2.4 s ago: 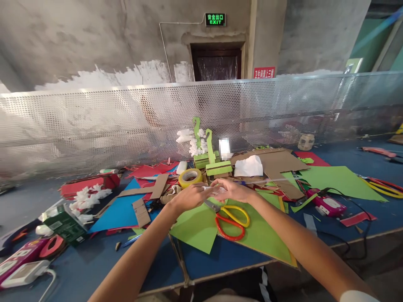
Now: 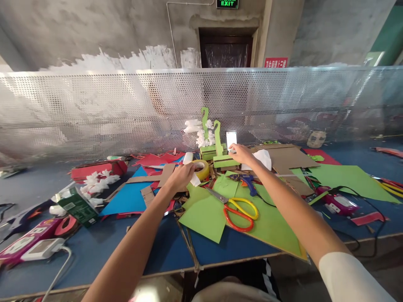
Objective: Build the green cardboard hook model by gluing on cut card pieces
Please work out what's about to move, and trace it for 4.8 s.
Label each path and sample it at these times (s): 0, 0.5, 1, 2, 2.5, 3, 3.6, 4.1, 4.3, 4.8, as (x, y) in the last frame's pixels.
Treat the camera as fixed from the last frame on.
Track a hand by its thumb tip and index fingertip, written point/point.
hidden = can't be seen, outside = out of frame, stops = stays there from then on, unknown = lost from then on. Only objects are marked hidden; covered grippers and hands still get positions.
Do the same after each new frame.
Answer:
green cardboard hook model with plain base: (222, 153) (219, 152) (242, 135) (236, 163) (245, 149) (246, 123) (253, 117) (225, 144) (217, 150) (222, 161)
small white tissue piece: (195, 180) (195, 183) (199, 185) (195, 183) (204, 191) (196, 178) (192, 170) (201, 174) (205, 176) (207, 179)
large crumpled white tissue: (261, 159) (261, 159) (261, 159) (261, 159) (261, 159) (261, 159) (261, 159) (261, 159) (261, 159) (254, 163)
left hand: (194, 167)/(194, 170) (195, 171)/(199, 166) (201, 170)/(204, 168) (198, 168)/(199, 166) (211, 179)/(208, 179) (205, 166)/(202, 169) (203, 162)/(200, 163) unknown
right hand: (230, 153)/(229, 150) (214, 150)/(221, 147) (233, 139)/(236, 136) (235, 164)/(227, 158) (235, 153)/(240, 150) (240, 127)/(242, 126) (247, 126)/(249, 123) (224, 147)/(222, 147) (218, 151)/(216, 152) (245, 165)/(240, 159)

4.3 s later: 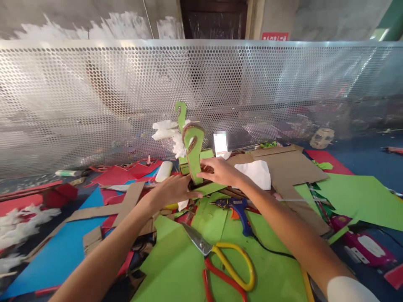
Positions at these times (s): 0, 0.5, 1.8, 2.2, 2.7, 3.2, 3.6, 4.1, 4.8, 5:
green cardboard hook model with plain base: (198, 168) (206, 177) (201, 168) stops
narrow brown cardboard strip: hidden hidden (210, 172) (203, 181) (199, 184) (203, 183) stops
large crumpled white tissue: (255, 174) (249, 180) (270, 172) stops
right hand: (196, 174)/(195, 173) (237, 179)/(231, 171) (217, 177)/(213, 178) (210, 183)/(209, 180) (206, 184)/(210, 181) (218, 179)/(214, 178) (221, 181)/(223, 179) (220, 181)/(222, 179) (221, 183)/(225, 180) (218, 183)/(219, 179)

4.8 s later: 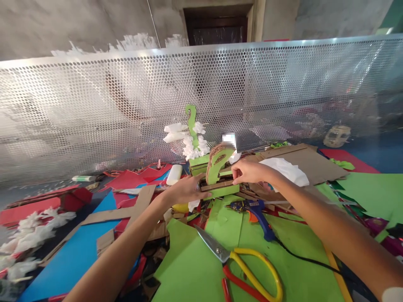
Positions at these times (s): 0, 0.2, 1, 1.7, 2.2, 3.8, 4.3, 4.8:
green cardboard hook model with plain base: (215, 174) (214, 171) (204, 162) stops
small white tissue piece: (194, 205) (193, 204) (194, 186) (182, 178) (194, 211) (187, 182) (202, 187) (206, 190)
narrow brown cardboard strip: (217, 185) (215, 184) (218, 160) (206, 169) (221, 183) (181, 152) (191, 153) (197, 156)
scissors with red and yellow handles: (237, 267) (237, 267) (237, 267) (237, 267) (237, 267) (240, 245) (230, 219) (236, 223)
left hand: (211, 195)/(209, 178) (210, 193)/(209, 177) (206, 173)/(203, 172) (197, 161)/(197, 168) (218, 198)/(211, 206) (189, 162)/(185, 170) (203, 164)/(201, 175) (206, 166)/(203, 177)
right hand: (234, 183)/(237, 180) (231, 183)/(231, 180) (230, 164)/(233, 163) (217, 176)/(218, 175) (222, 170)/(221, 169) (233, 248)/(235, 240) (217, 230)/(225, 222) (223, 230)/(231, 225)

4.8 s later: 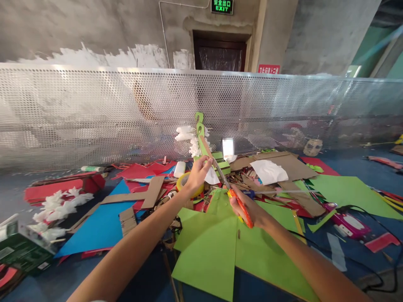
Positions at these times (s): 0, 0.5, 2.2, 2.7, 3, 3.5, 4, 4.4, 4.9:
left hand: (213, 158)/(210, 167) (214, 158)/(212, 167) (216, 160)/(213, 169) (218, 159)/(214, 169) (219, 160)/(214, 169) (217, 160)/(214, 169) (214, 160)/(211, 168) (217, 160)/(213, 168) (221, 161)/(217, 170)

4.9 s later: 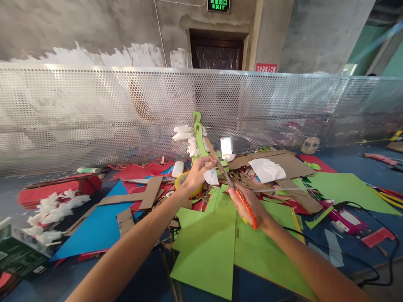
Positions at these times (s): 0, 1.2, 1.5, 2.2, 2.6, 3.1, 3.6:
narrow brown cardboard strip: (211, 150) (211, 154) (212, 155) (215, 162) (214, 163) (215, 162) (218, 165)

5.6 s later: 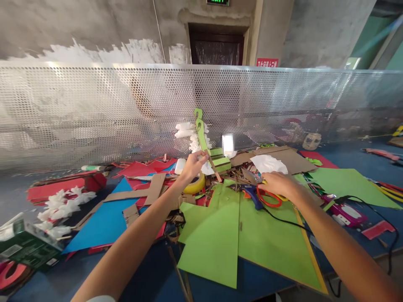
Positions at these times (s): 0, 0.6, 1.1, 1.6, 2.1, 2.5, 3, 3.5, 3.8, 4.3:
green cardboard hook model with plain base: (209, 154) (209, 154) (209, 154) (209, 154) (209, 154) (209, 154) (215, 160) stops
small white tissue piece: (207, 169) (203, 174) (200, 175) (199, 170) (199, 171) (199, 178) (200, 183) stops
narrow brown cardboard strip: (214, 169) (211, 160) (214, 163) (213, 157) (214, 159) (215, 158) (221, 168) (219, 171) (221, 171) (217, 172)
left hand: (209, 155)/(205, 161) (210, 159)/(207, 165) (209, 164)/(205, 168) (205, 160)/(204, 162) (205, 160)/(203, 161) (206, 167)/(202, 170) (209, 177)/(206, 165) (209, 180)/(205, 166) stops
right hand: (256, 181)/(263, 180) (215, 162)/(210, 162) (219, 163)/(221, 166) (223, 156)/(224, 159) (223, 157)/(226, 162) (226, 155)/(225, 157) (228, 165)/(230, 167) (230, 171)/(230, 172) (231, 169)/(233, 170) (227, 171)/(228, 172)

